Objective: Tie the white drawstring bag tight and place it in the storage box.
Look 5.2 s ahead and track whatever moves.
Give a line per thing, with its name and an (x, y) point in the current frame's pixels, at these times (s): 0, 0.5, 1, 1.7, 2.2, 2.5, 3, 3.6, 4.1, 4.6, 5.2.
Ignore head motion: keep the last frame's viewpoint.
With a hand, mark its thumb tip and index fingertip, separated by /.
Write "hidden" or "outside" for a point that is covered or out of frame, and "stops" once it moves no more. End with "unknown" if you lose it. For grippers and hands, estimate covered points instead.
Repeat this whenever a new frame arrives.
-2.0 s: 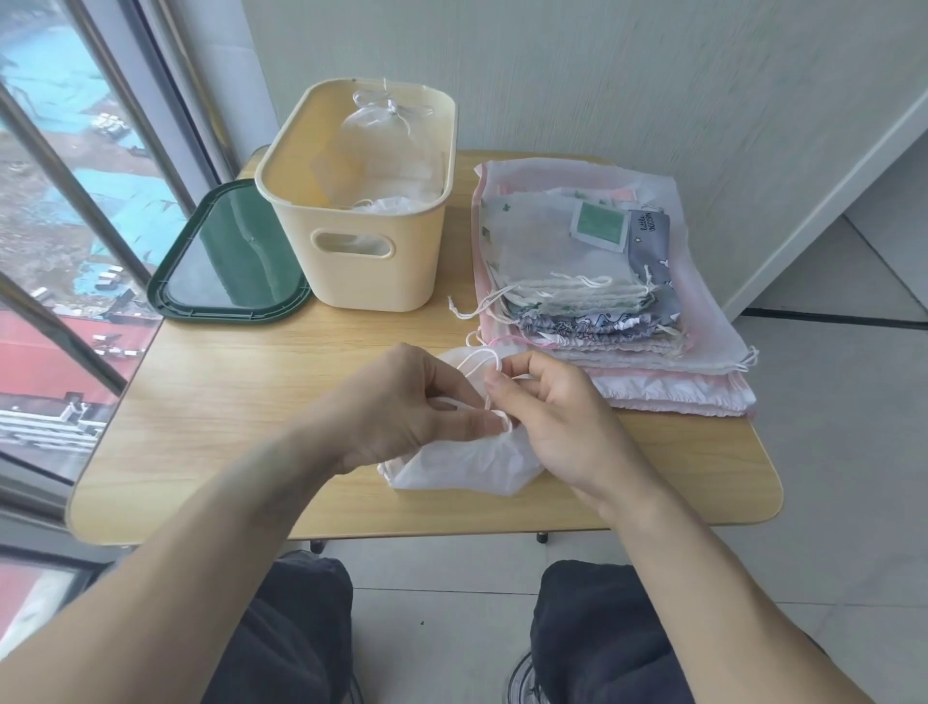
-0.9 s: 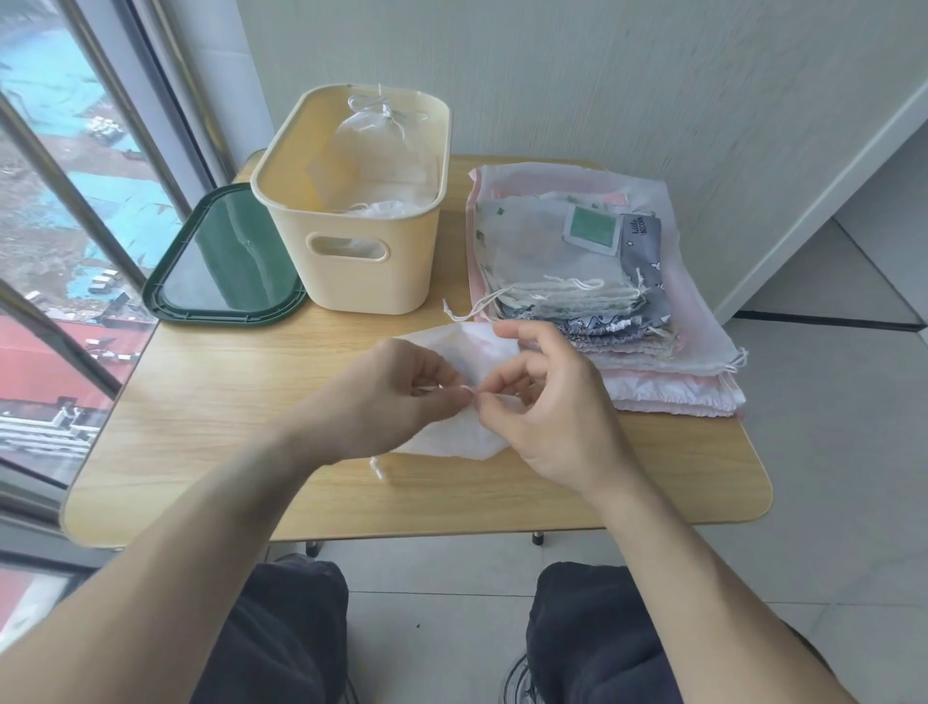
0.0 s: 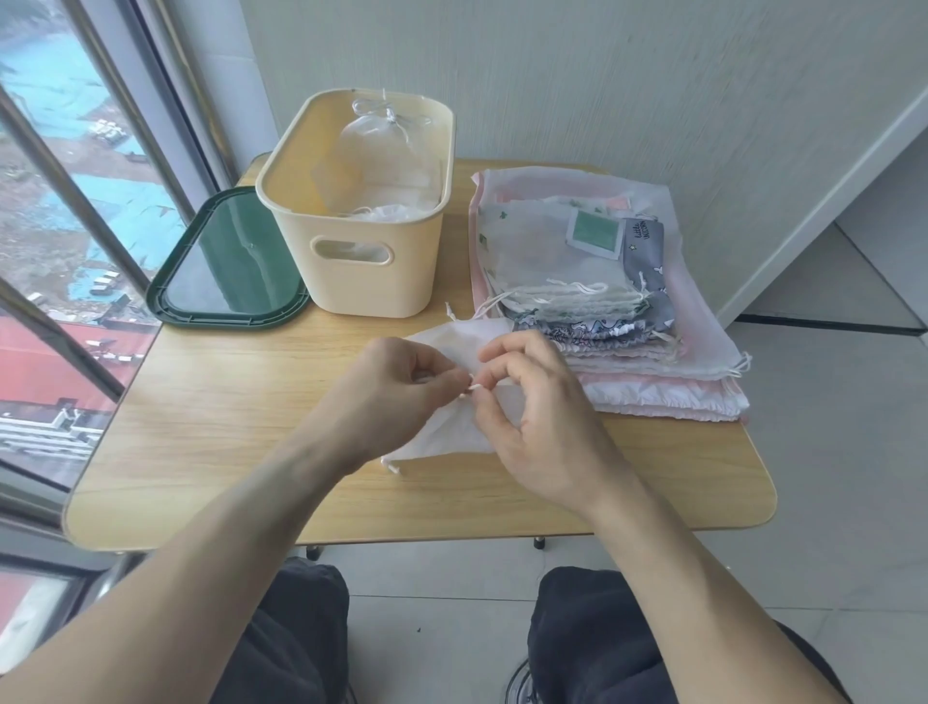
white drawstring bag with dark cable: (452, 399) (457, 395) (471, 398) (463, 394) (454, 435) (451, 446) (458, 471) (453, 453) (452, 470) (453, 459) (460, 456)
left hand: (466, 374)/(466, 398) (439, 358)/(443, 379) (460, 370)/(454, 399) (449, 356)/(424, 386) (475, 338)/(459, 396) (485, 388)/(479, 420) (509, 420)/(506, 447) (477, 387)/(479, 418) (483, 411)/(480, 413) (488, 391)/(474, 406) (485, 365)/(464, 378)
right hand: (474, 390)/(478, 397) (511, 374)/(502, 398) (532, 354)/(519, 331) (510, 373)/(512, 389) (487, 418)/(499, 436) (489, 390)/(501, 426) (491, 366)/(497, 396) (494, 406)/(496, 400) (500, 414)/(513, 421) (484, 370)/(498, 378) (487, 398)/(487, 401)

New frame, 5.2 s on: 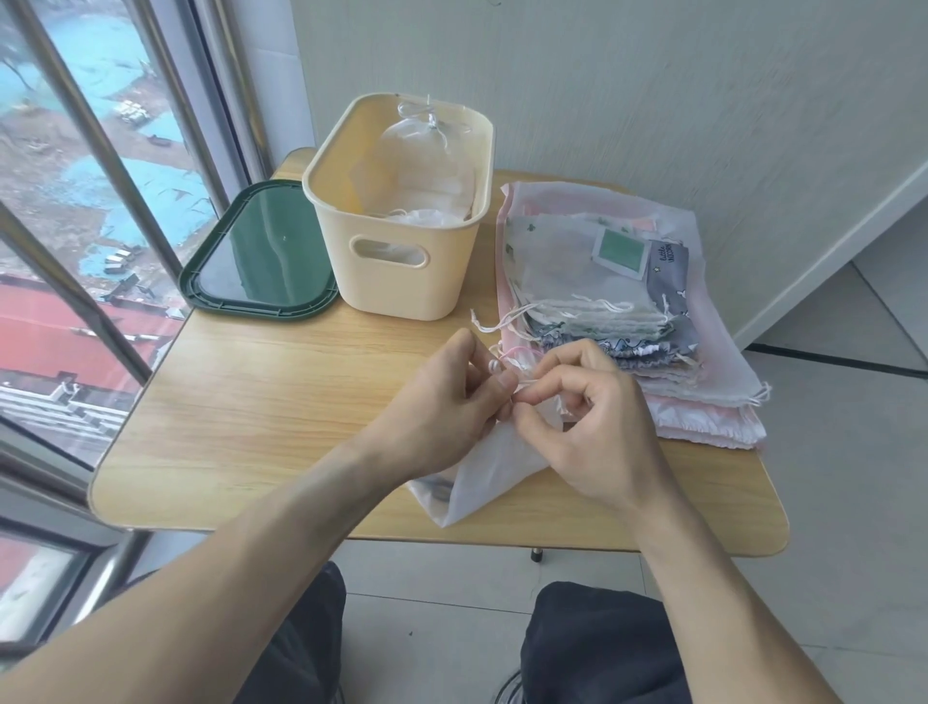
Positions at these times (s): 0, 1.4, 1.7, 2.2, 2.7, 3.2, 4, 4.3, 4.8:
white drawstring bag with dark cable: (481, 462) (481, 453) (481, 452) (469, 453) (463, 446) (462, 443) (455, 428) (446, 439) (449, 439)
left hand: (512, 373)/(490, 384) (523, 382)/(488, 387) (522, 378)/(489, 386) (511, 370)/(485, 387) (505, 361)/(481, 378) (498, 351)/(473, 366) (471, 342)/(458, 355) (461, 349)/(449, 363) (477, 340)/(465, 355)
right hand: (513, 406)/(513, 409) (519, 411)/(521, 416) (518, 409)/(520, 419) (516, 405)/(521, 407) (504, 406)/(510, 396) (504, 402)/(513, 410) (513, 416)/(518, 446) (490, 458)/(529, 485) (503, 468)/(538, 494)

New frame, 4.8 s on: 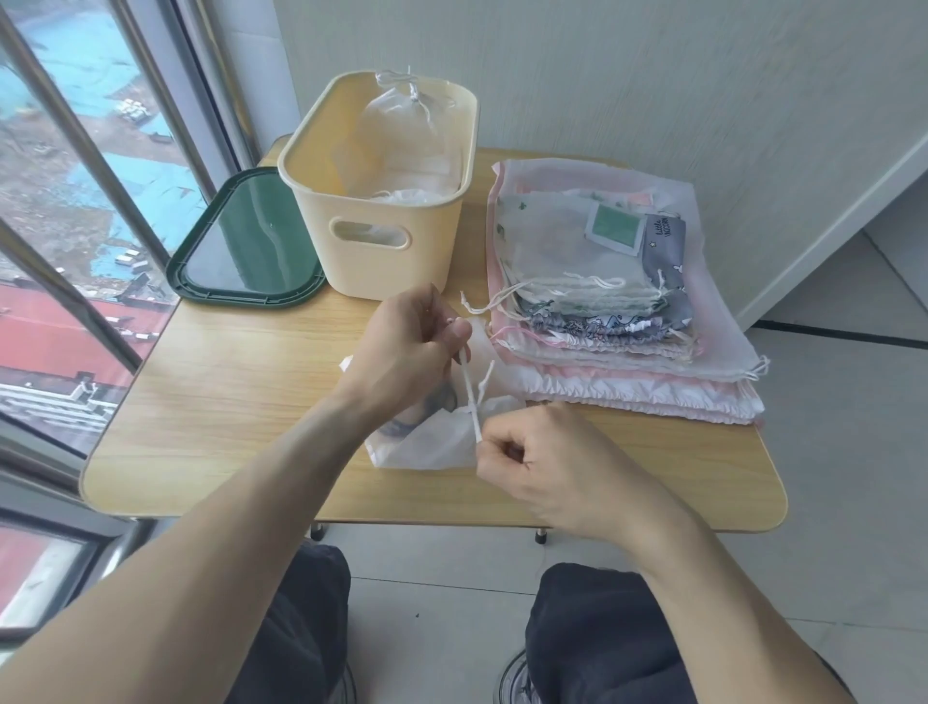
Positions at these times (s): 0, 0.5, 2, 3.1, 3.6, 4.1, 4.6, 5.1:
white drawstring bag with dark cable: (435, 421) (439, 414) (397, 84) (410, 187) (410, 182) stops
translucent tied drawstring pouch: (399, 142) (399, 142) hidden (428, 150) (419, 149) (409, 148) stops
left hand: (463, 321)/(451, 336) (487, 368)/(480, 382) (364, 78)/(314, 28) (413, 178)/(441, 85) unknown
right hand: (489, 449)/(525, 474) (502, 366)/(508, 346) (530, 301)/(559, 285) (484, 331)/(499, 308) (477, 333)/(482, 320) (500, 322)/(504, 318) (623, 282)/(628, 272) (606, 305)/(632, 262)

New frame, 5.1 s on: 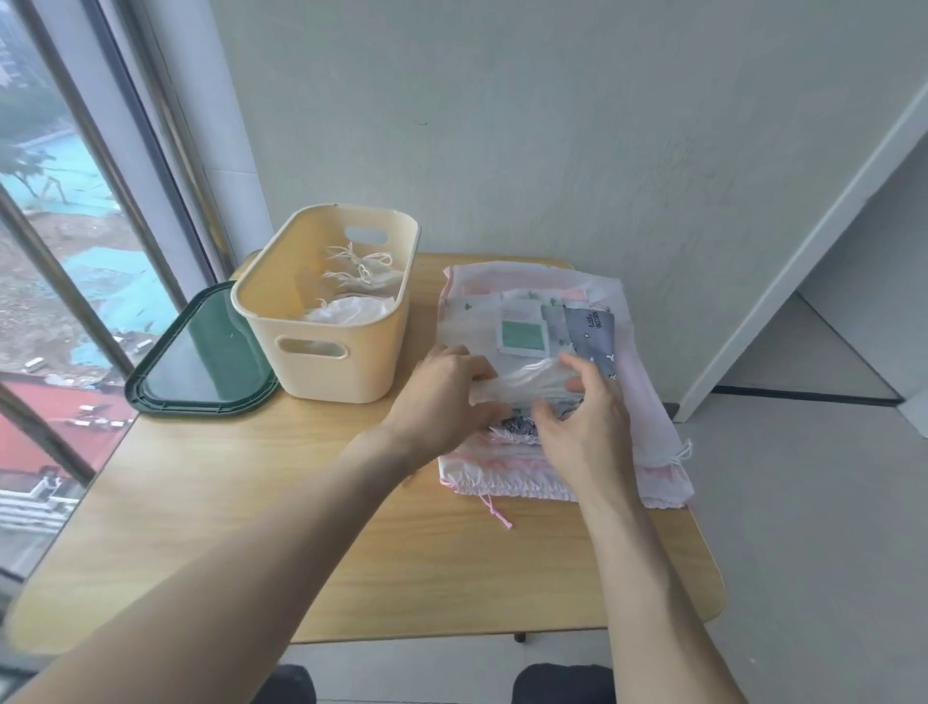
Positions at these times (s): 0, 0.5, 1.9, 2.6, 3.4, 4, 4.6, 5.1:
white drawstring bag with green packet: (503, 350) (460, 393) (446, 428) (456, 444) (435, 445) (391, 476) (396, 488) (381, 487)
left hand: (504, 407)/(490, 385) (436, 449)/(440, 429) (392, 410)/(385, 447) (396, 418)/(398, 442) (437, 455)/(452, 423) (473, 538)/(413, 558) (453, 553)/(421, 552) (437, 504)/(435, 507)
right hand: (538, 400)/(557, 360) (465, 430)/(484, 441) (537, 406)/(506, 426) (557, 392)/(553, 431) (474, 410)/(455, 435) (461, 432)/(449, 486) (476, 447)/(469, 424) (459, 497)/(467, 512)

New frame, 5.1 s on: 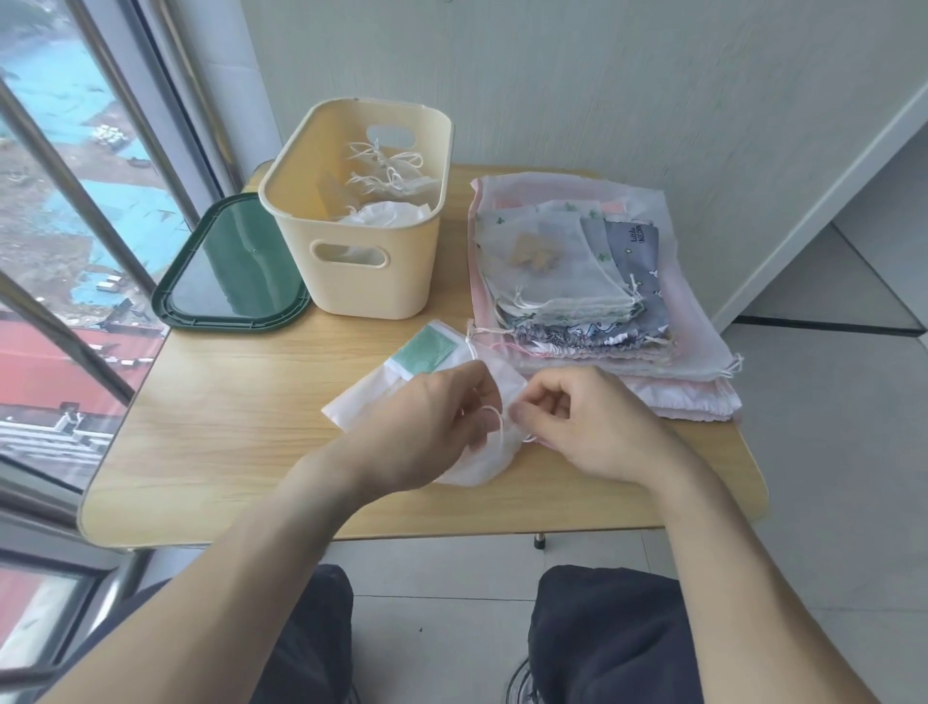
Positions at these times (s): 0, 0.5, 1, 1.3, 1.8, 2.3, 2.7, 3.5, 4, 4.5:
white drawstring bag with green packet: (428, 399) (419, 439) (421, 470) (421, 474) (416, 474) (430, 478) (431, 486) (445, 445) (448, 411) (443, 404)
left hand: (488, 414)/(488, 416) (495, 388)/(477, 386) (485, 395)/(492, 362) (469, 352)/(465, 368) (467, 401)/(447, 431) (508, 414)/(494, 453) (512, 425)/(493, 444) (484, 402)/(494, 398) (492, 380)/(498, 378) (479, 394)/(471, 407)
right hand: (509, 408)/(518, 422) (493, 402)/(477, 416) (469, 415)/(473, 435) (490, 393)/(475, 417) (510, 359)/(487, 384) (488, 366)/(474, 399) (499, 364)/(484, 388) (503, 380)/(498, 379) (505, 372)/(510, 360) (481, 404)/(503, 350)

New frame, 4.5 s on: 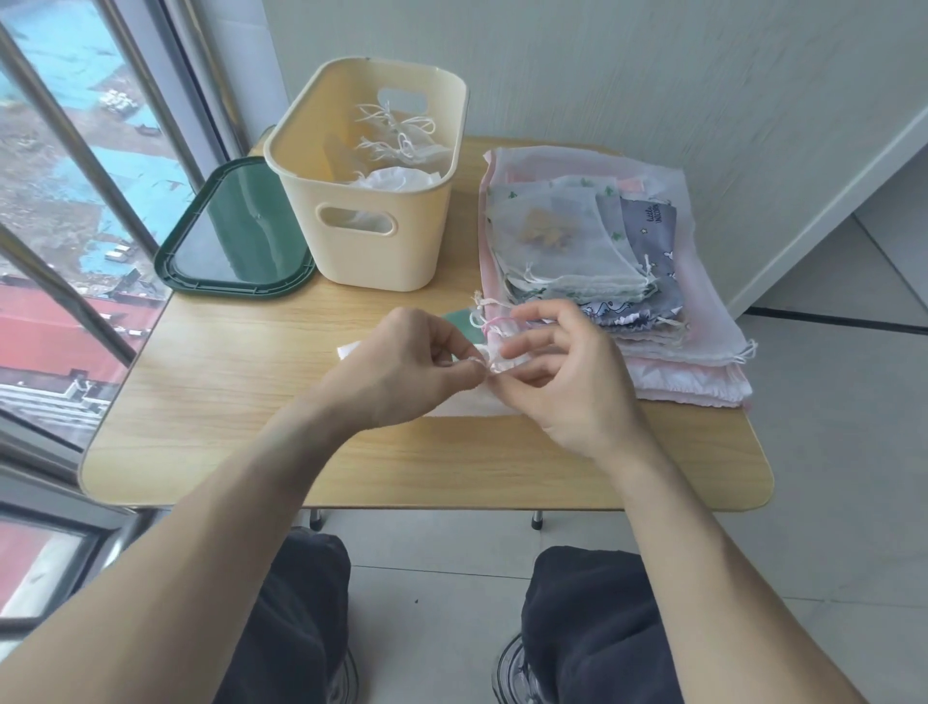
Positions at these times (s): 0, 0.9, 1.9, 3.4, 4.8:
white drawstring bag with green packet: (447, 377) (440, 397) (444, 414) (410, 449) (428, 472)
left hand: (484, 368)/(476, 381) (467, 340)/(467, 367) (467, 329)/(451, 361) (513, 373)/(493, 412) (489, 348)/(486, 376)
right hand: (486, 379)/(511, 325) (475, 358)/(480, 352) (583, 295)/(595, 326) (544, 317)/(512, 329) (492, 353)/(500, 368)

